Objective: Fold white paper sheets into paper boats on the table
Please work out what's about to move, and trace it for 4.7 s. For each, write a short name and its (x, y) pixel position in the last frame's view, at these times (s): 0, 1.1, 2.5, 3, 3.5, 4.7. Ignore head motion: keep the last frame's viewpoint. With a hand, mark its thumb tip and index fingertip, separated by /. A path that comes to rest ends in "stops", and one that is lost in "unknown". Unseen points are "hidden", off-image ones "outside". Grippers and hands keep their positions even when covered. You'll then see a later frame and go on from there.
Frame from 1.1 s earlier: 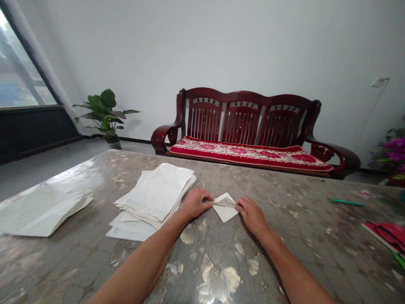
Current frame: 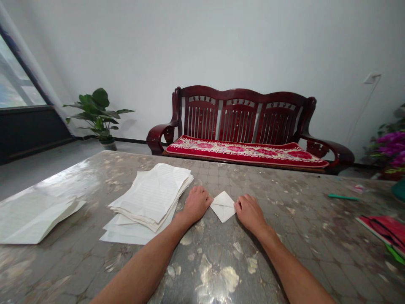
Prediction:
left hand: (211, 198)/(208, 202) (212, 198)/(206, 198) (219, 210)/(229, 206) (227, 227)/(227, 204) (230, 223)/(228, 202) (225, 207)/(225, 194)
right hand: (237, 203)/(238, 207) (238, 203)/(238, 206) (239, 202)/(240, 203) (236, 209)/(231, 208) (233, 206)/(229, 199) (242, 216)/(235, 209)

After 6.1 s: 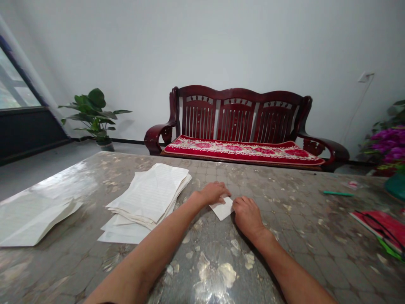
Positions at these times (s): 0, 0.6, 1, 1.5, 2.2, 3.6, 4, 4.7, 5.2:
folded white paper: (223, 208) (225, 210) (226, 192) (225, 202) (224, 199) stops
left hand: (223, 203)/(229, 196) (219, 208)/(216, 203) (221, 193)/(215, 193) (219, 203)/(221, 203) (216, 202)/(214, 207) (214, 199)/(210, 200) (214, 198)/(210, 200) (213, 198)/(213, 197) (220, 203)/(223, 204)
right hand: (238, 208)/(234, 210) (240, 199)/(233, 194) (226, 203)/(230, 188) (232, 202)/(230, 205) (232, 202)/(234, 208) (234, 202)/(237, 205) (236, 202)/(236, 202) (235, 202)/(232, 203) (229, 203)/(231, 203)

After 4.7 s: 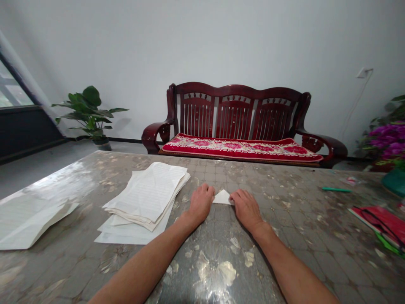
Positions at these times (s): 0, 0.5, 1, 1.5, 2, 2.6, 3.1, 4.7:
left hand: (212, 197)/(212, 195) (219, 202)/(222, 202) (224, 215)/(225, 203) (222, 214)/(223, 199) (228, 201)/(227, 193) (227, 201)/(228, 190) (226, 202)/(225, 189) (217, 192)/(221, 186)
right hand: (234, 200)/(231, 201) (228, 201)/(230, 201) (229, 201)/(231, 200) (237, 198)/(236, 201) (234, 196)/(234, 199) (235, 199)/(232, 188) (228, 206)/(229, 192) (233, 196)/(237, 179)

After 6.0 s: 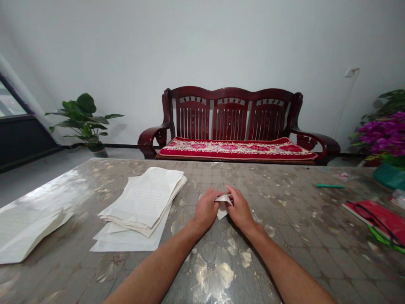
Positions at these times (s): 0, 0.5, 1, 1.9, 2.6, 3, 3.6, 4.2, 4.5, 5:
left hand: (216, 200)/(224, 195) (219, 205)/(223, 202) (219, 207)/(223, 205) (221, 210)/(224, 208) (222, 211)/(224, 198) (221, 209)/(223, 197) (223, 215)/(222, 210) (218, 206)/(219, 208) (213, 199)/(212, 204) (212, 199)/(210, 201)
right hand: (227, 199)/(224, 188) (227, 201)/(225, 204) (230, 208)/(221, 204) (227, 208)/(222, 206) (226, 208)/(220, 198) (225, 209)/(220, 197) (230, 212)/(222, 209) (229, 204)/(228, 206) (230, 199)/(232, 204) (231, 199)/(232, 202)

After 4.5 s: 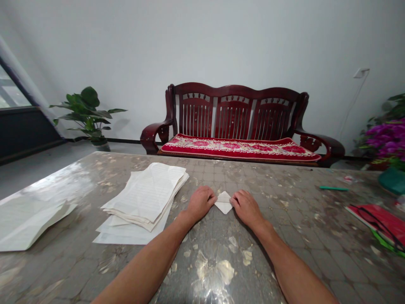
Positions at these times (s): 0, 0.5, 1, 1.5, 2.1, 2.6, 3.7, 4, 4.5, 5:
folded white paper: (224, 202) (223, 201) (223, 202) (223, 204) (224, 202) (222, 200) (222, 209) (222, 211) (226, 196) (225, 198)
left hand: (215, 197)/(214, 202) (214, 197)/(212, 199) (215, 198)/(218, 193) (217, 200)/(224, 195) (223, 207)/(224, 194) (222, 209)/(223, 194) (222, 207)/(221, 197) (221, 210)/(216, 207) (220, 197)/(220, 196) (221, 203)/(223, 203)
right hand: (232, 198)/(233, 203) (232, 197)/(234, 201) (231, 198)/(230, 197) (231, 200)/(227, 200) (230, 204)/(229, 201) (224, 205)/(224, 198) (227, 203)/(226, 203) (229, 198)/(225, 197) (232, 198)/(230, 199) (230, 201)/(227, 203)

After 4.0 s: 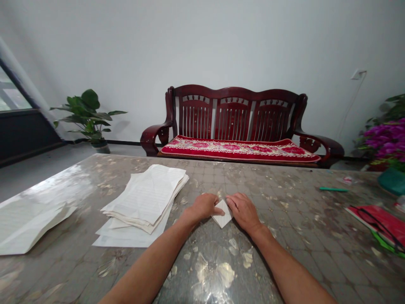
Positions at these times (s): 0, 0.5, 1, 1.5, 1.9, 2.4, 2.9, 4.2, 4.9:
folded white paper: (222, 213) (226, 197) stops
left hand: (221, 212)/(216, 208) (220, 198)/(220, 198) (221, 204)/(223, 205) (220, 198)/(217, 202) (219, 198)/(214, 201) (218, 197)/(212, 200) (218, 198)/(215, 196) (225, 210)/(226, 197) (226, 213)/(224, 197)
right hand: (229, 200)/(225, 199) (232, 200)/(230, 200) (230, 203)/(227, 204) (230, 199)/(231, 204) (230, 198)/(233, 203) (231, 198)/(233, 203) (231, 199)/(231, 197) (234, 209)/(230, 205) (232, 210)/(228, 205)

